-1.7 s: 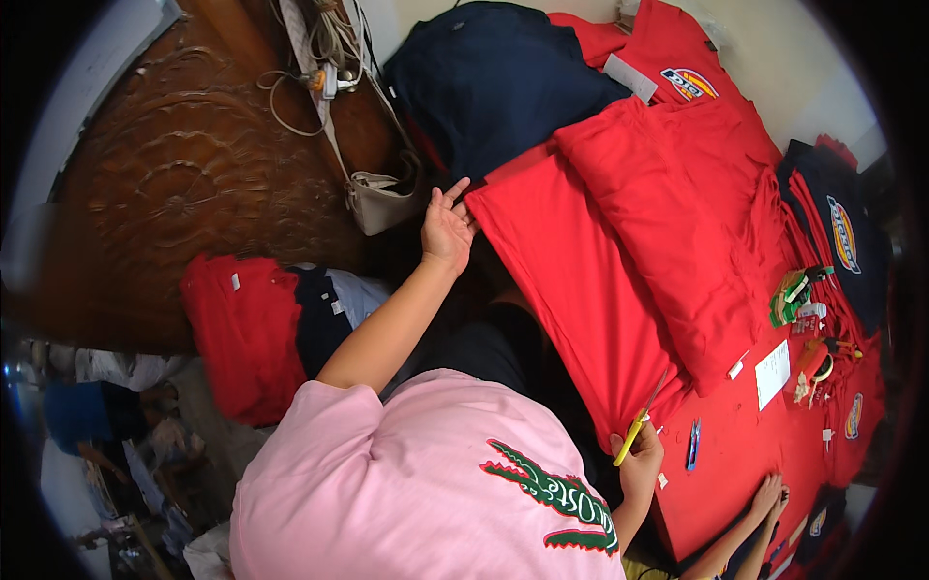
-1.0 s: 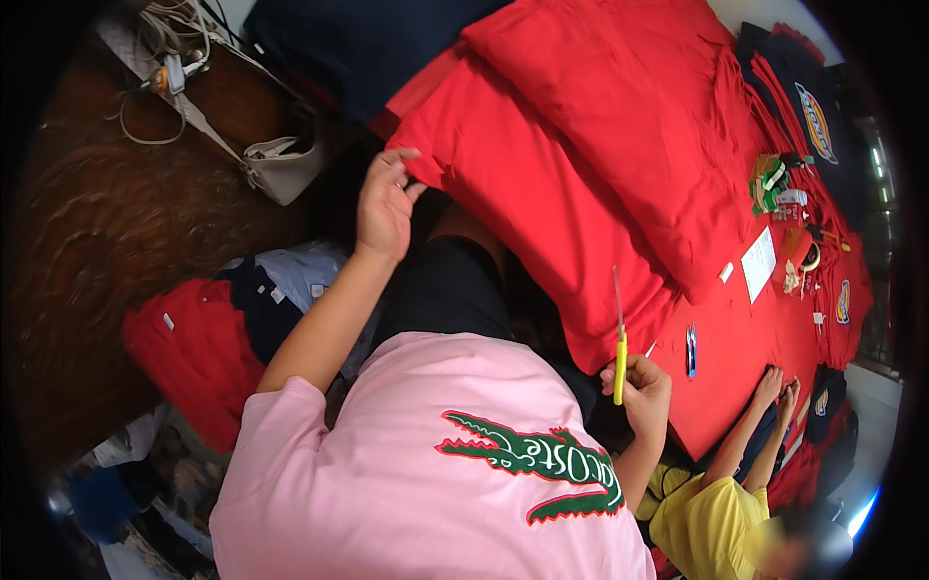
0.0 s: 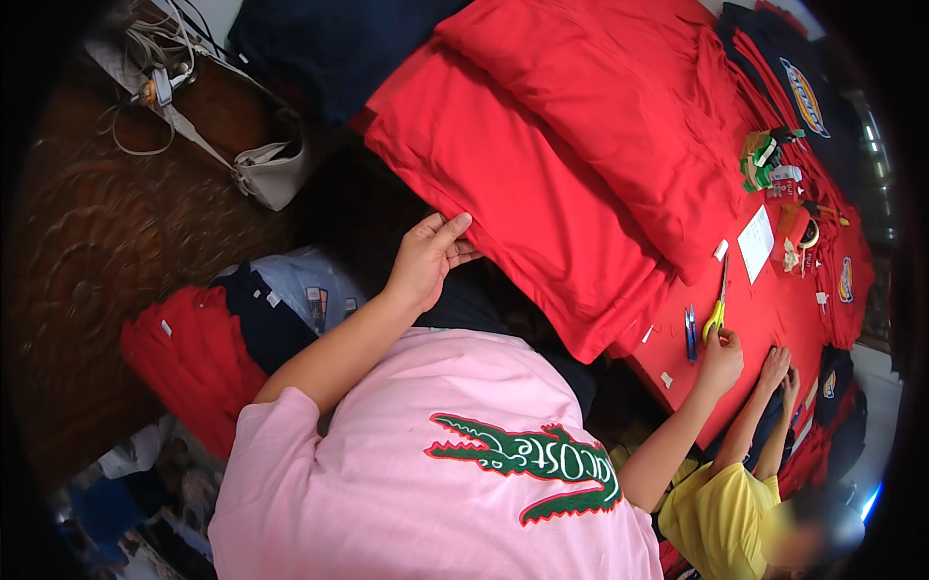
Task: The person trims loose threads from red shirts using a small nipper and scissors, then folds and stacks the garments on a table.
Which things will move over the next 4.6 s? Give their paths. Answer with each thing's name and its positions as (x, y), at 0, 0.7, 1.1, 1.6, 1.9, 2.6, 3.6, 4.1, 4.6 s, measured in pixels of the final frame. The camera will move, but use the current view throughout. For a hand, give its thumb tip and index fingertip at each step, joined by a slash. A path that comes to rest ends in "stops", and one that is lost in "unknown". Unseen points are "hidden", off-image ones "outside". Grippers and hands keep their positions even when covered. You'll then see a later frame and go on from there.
small piece of masking tape: hidden hidden hidden (798, 258) (797, 269) (793, 272) (541, 179) (535, 164) (522, 169)
red shirt: (508, 196) (566, 213) (566, 207) (568, 216) (568, 216) (566, 218) (535, 192) (526, 186) (524, 181)
left hand: (465, 216)/(472, 221) (512, 182)/(507, 161) (542, 171)/(540, 155) (534, 176)/(531, 164) (536, 176)/(534, 165) (533, 175)/(531, 165) (505, 180)/(493, 149) (522, 202)/(503, 127) (525, 204)/(501, 124)
right hand: (713, 326)/(720, 335) (747, 264)/(748, 261) (805, 253)/(803, 256) (799, 267)/(798, 269) (799, 274)/(792, 279) (790, 275)/(785, 276) (547, 184)/(538, 190) (547, 171)/(537, 175) (533, 175)/(539, 183)

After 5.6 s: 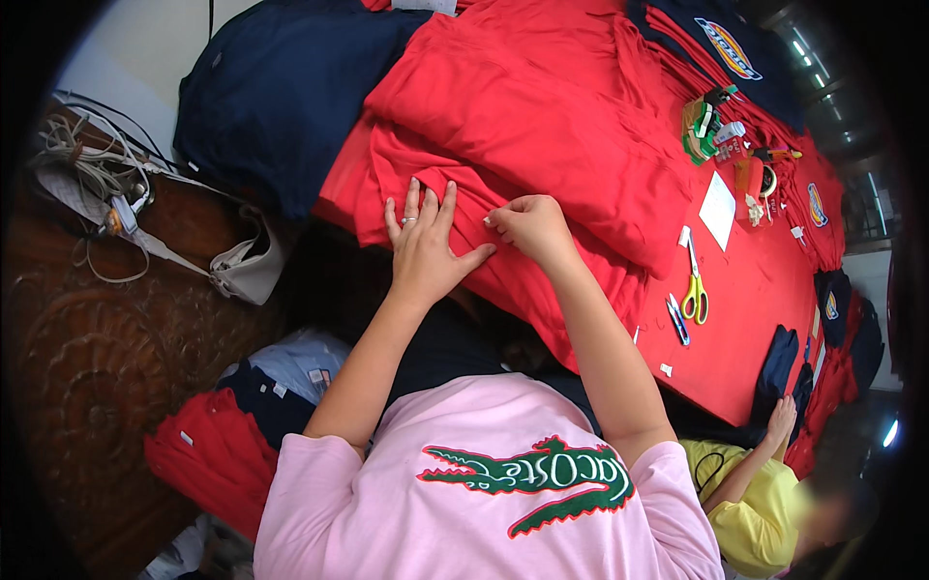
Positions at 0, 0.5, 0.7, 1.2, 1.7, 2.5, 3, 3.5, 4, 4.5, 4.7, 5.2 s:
yellow-handled scissors: (695, 284) (695, 284) (695, 284) (695, 284) (695, 284) (695, 284) (695, 284) (695, 284) (695, 284) (692, 279) (696, 281) (639, 335)
red shirt: hidden hidden hidden hidden hidden (623, 290) (520, 261) (538, 287) (532, 280) (509, 245) (490, 246) (491, 237)
left hand: (489, 248)/(449, 183) (492, 250)/(449, 184) (493, 250)/(450, 186) (467, 251)/(443, 191) (365, 233)/(359, 210) unknown
right hand: (492, 215)/(494, 223) (494, 222)/(504, 225) (494, 226)/(506, 227) (532, 276)/(554, 286) (575, 365)/(571, 376) (732, 316)/(717, 287) (600, 363)/(595, 369) (623, 377)/(609, 395) (631, 380)/(618, 400) (691, 302)/(700, 304) (695, 304)/(701, 306) (620, 366)/(615, 354)

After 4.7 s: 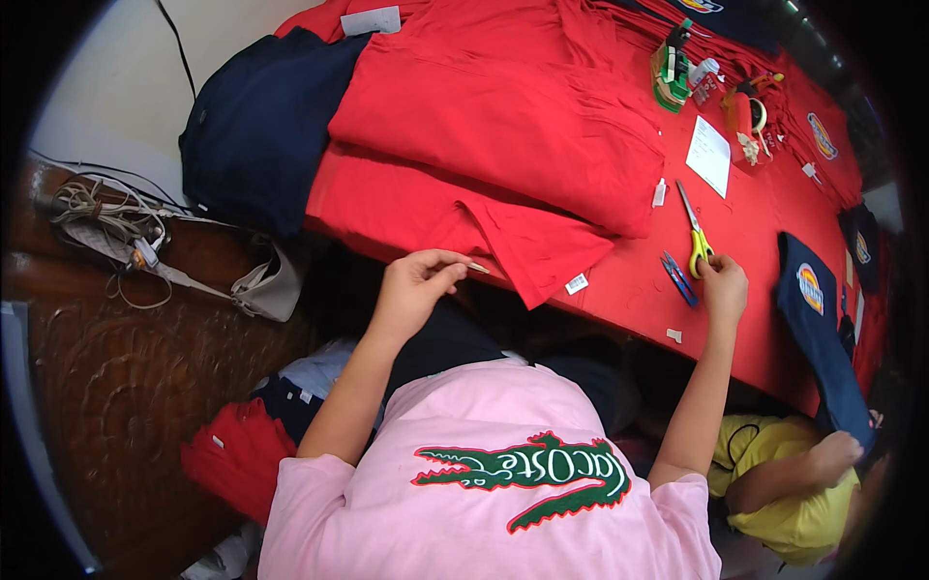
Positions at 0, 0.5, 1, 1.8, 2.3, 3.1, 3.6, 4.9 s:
yellow-handled scissors: (698, 236) (628, 298) (571, 284) (554, 290) (550, 289) (533, 283) (555, 318) (399, 265)
red shirt: (457, 232) (463, 224) (464, 216) (458, 225) (455, 223) (444, 220) (441, 235) (374, 228)
left hand: (459, 265)/(466, 258) (492, 237)/(483, 244) (509, 261)/(506, 225) (514, 276)/(488, 207) (508, 272)/(483, 212) (494, 272)/(454, 213) (498, 346)/(501, 307) (357, 265)/(309, 238)
right hand: (702, 262)/(711, 264) (613, 335)/(608, 324) (573, 323)/(589, 313) (560, 327)/(579, 307) (555, 328)/(575, 308) (544, 318)/(566, 304) (566, 360)/(574, 344) (436, 286)/(443, 261)

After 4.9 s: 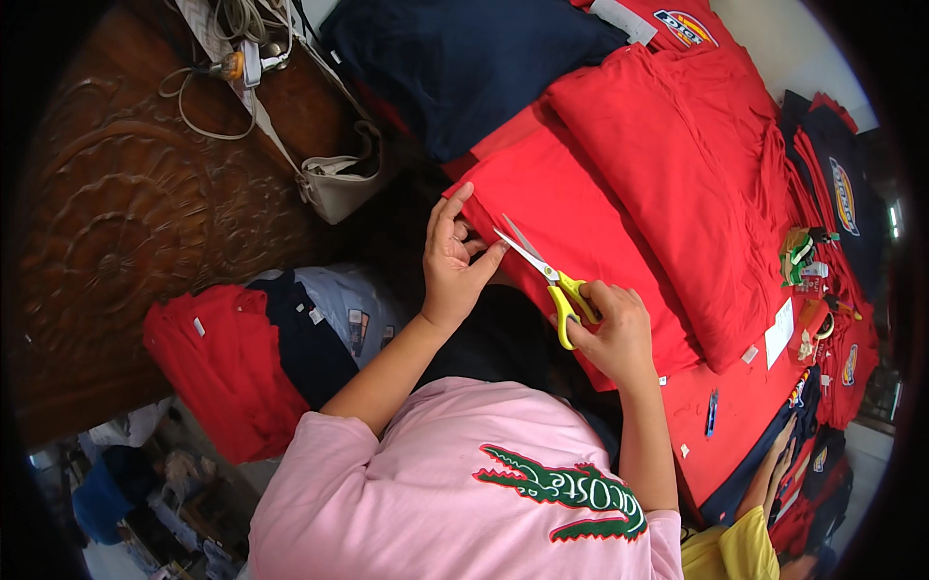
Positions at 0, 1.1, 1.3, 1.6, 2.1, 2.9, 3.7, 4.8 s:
yellow-handled scissors: (555, 280) (536, 259) (540, 259) (536, 255) (704, 297) (743, 417) stops
red shirt: (573, 239) (576, 236) (576, 235) (581, 240) (577, 254) (613, 285) (628, 302) (626, 291)
left hand: (504, 245)/(473, 182) (504, 240)/(459, 175) (505, 242)/(457, 173) (510, 249)/(462, 174) (469, 230)/(440, 178) (503, 154)/(522, 153) (449, 147)/(454, 152) (639, 174)/(684, 153)
right hand: (567, 316)/(587, 299) (550, 299)/(570, 281) (552, 298)/(571, 286) (551, 293)/(568, 280) (678, 324)/(681, 320) (573, 377)/(610, 334) (669, 440)/(669, 429) (734, 343)/(749, 318)

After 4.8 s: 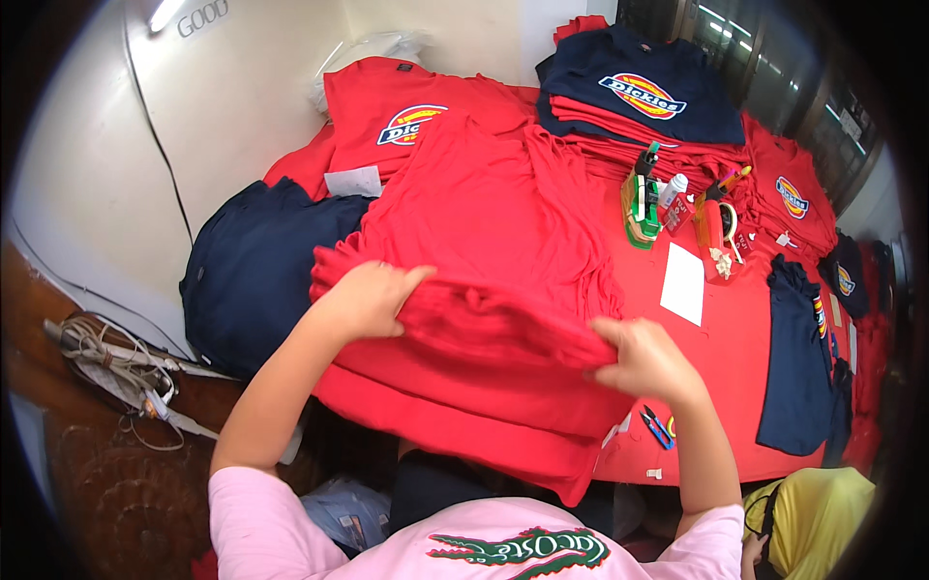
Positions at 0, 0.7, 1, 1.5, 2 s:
stack of red shirts: (472, 283) (463, 310) (481, 380) (475, 387) (475, 387)
left hand: (405, 328)/(430, 274) (375, 328)/(343, 310) (375, 443)/(358, 416) (463, 431)/(463, 393) (385, 321)/(368, 294)
right hand: (597, 378)/(598, 342) (559, 369)/(601, 347) (570, 480)/(603, 442) (496, 472)/(492, 427) (605, 347)/(638, 314)

